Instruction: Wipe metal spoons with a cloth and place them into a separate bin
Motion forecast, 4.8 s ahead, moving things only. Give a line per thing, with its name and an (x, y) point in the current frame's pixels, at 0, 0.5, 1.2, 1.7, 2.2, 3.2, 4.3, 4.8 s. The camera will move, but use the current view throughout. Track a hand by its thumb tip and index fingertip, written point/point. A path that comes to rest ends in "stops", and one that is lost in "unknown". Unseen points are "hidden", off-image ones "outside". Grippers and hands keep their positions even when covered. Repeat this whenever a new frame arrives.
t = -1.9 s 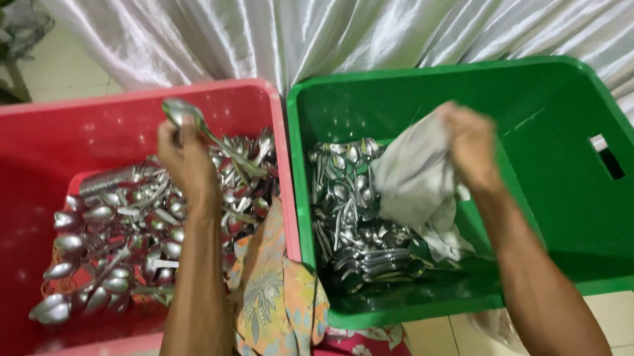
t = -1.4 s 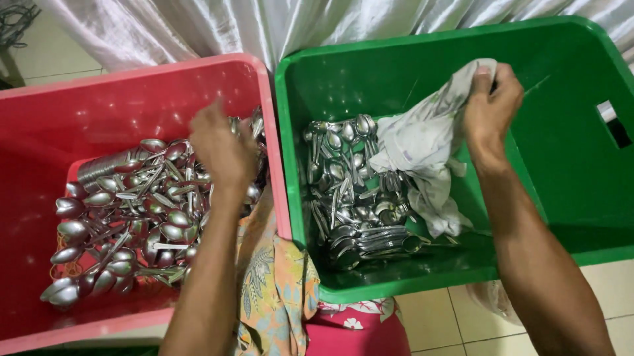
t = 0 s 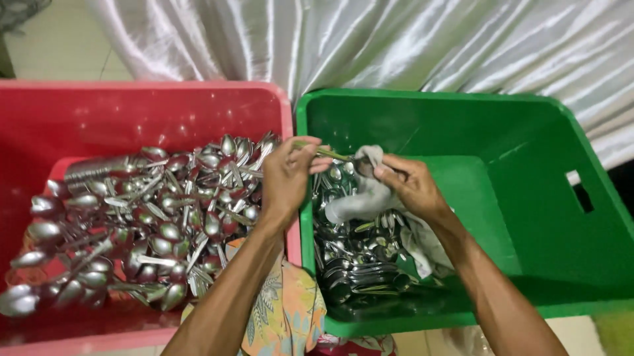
white wiping cloth: (381, 206) (381, 215) (379, 204) (386, 207) (380, 212) (388, 222) (391, 198) (413, 198)
metal spoon: (337, 156) (357, 181) (370, 179) (368, 167) (376, 177) (373, 167) (338, 175) (223, 164)
left hand: (310, 147)/(318, 140) (332, 182)/(325, 182) (352, 185)/(354, 193) (347, 177)/(348, 181) (362, 186)/(360, 188) (381, 204)/(375, 188) (325, 161)/(328, 152) (191, 133)/(194, 135)
right hand: (368, 177)/(365, 158) (368, 174)/(364, 175) (372, 165)/(366, 160) (397, 160)/(391, 153) (384, 148)/(377, 140) (377, 174)/(381, 155) (338, 202)/(330, 196) (462, 132)/(448, 143)

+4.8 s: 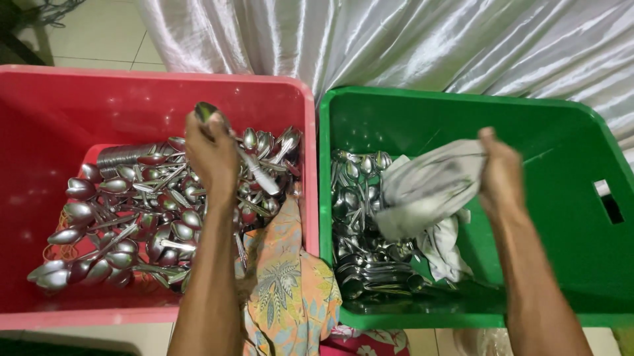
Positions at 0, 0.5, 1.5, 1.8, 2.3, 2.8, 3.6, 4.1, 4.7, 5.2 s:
white wiping cloth: (431, 198) (458, 192) (445, 200) (446, 206) (447, 214) (407, 211) (428, 212) (415, 210) (406, 219) (422, 220)
metal spoon: (238, 150) (133, 228) stops
metal spoon: hidden hidden hidden hidden (393, 168) (369, 157) (379, 177) (379, 172) (379, 177) (367, 156)
left hand: (214, 116)/(217, 119) (343, 156)/(349, 140) (377, 237)/(375, 239) (386, 244)/(382, 247) (399, 164)/(389, 165) (364, 154)/(371, 153) (384, 184)/(390, 191) (373, 183)/(389, 160) (376, 181)/(386, 177) (367, 160)/(366, 154)
right hand: (490, 134)/(473, 144) (492, 137)/(533, 111) (454, 152)/(459, 127) (454, 154)/(457, 132) (389, 189)/(393, 188) (396, 165)/(387, 155) (384, 172)/(383, 174) (418, 150)/(415, 141) (400, 162)/(391, 153) (383, 181)/(381, 172)

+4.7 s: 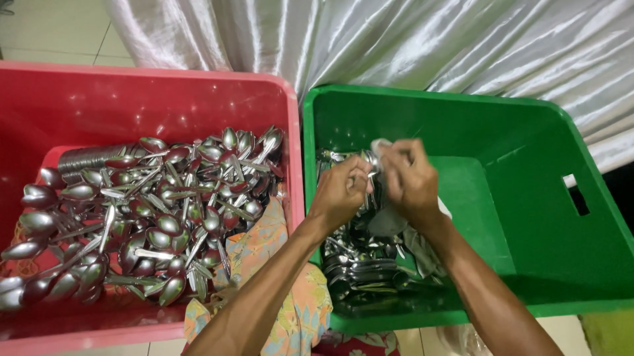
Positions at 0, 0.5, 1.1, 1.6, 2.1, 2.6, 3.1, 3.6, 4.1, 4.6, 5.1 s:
white wiping cloth: (394, 216) (409, 216) (414, 208) (433, 201) (407, 208) (407, 203) (435, 204) (400, 210) (419, 206) (420, 199) (428, 202)
metal spoon: (367, 174) (354, 153) (373, 160) (384, 146) (379, 145) (411, 163) (383, 147) (376, 150) hidden hidden hidden
left hand: (364, 178)/(374, 174) (354, 158)/(353, 152) (338, 158)/(340, 154) (350, 156)/(351, 150) (347, 155)/(349, 148) (395, 188)/(376, 159) (352, 169)/(358, 165) (343, 164)/(354, 161) (323, 140)/(323, 133) (341, 209)/(335, 205) (343, 202)/(338, 207)
right hand: (387, 159)/(378, 150) (371, 178)/(368, 169) (416, 151)/(412, 143) (387, 156)/(377, 145) (408, 141)/(402, 127) (412, 143)/(409, 144) (386, 167)/(374, 157) (409, 144)/(400, 132) (449, 143)/(444, 133) (451, 139)/(446, 129) (454, 141)/(448, 130)

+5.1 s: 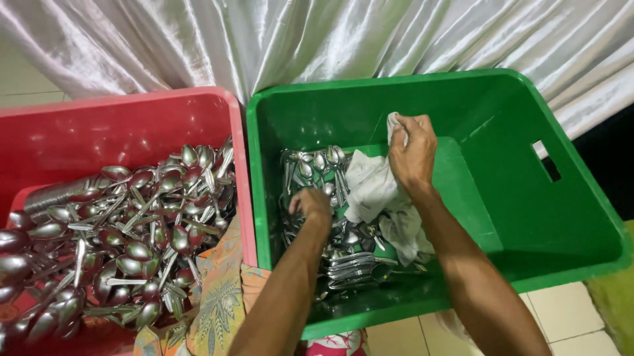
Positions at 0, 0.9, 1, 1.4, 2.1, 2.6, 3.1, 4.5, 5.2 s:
white wiping cloth: (384, 196) (360, 200) (354, 204) (343, 216) (363, 208) (351, 205) (344, 215) (369, 196) (365, 197)
metal spoon: hidden (293, 181) (296, 180) (306, 198) (314, 181) (311, 177) (317, 176) (337, 161) (327, 146)
left hand: (313, 206)/(309, 212) (301, 169)/(296, 136) (299, 171)/(285, 132) (308, 192)/(311, 149) (304, 188)/(313, 160) (309, 187)/(313, 164) (313, 186)/(321, 177) (301, 185)/(314, 181) (289, 175)/(298, 166)
right hand: (399, 129)/(392, 120) (368, 139)/(365, 133) (356, 147)/(352, 143) (325, 166)/(319, 164) (327, 166)/(322, 164) (356, 142)/(346, 137) (326, 158)/(322, 160) (307, 185)/(296, 168) (383, 133)/(376, 116)

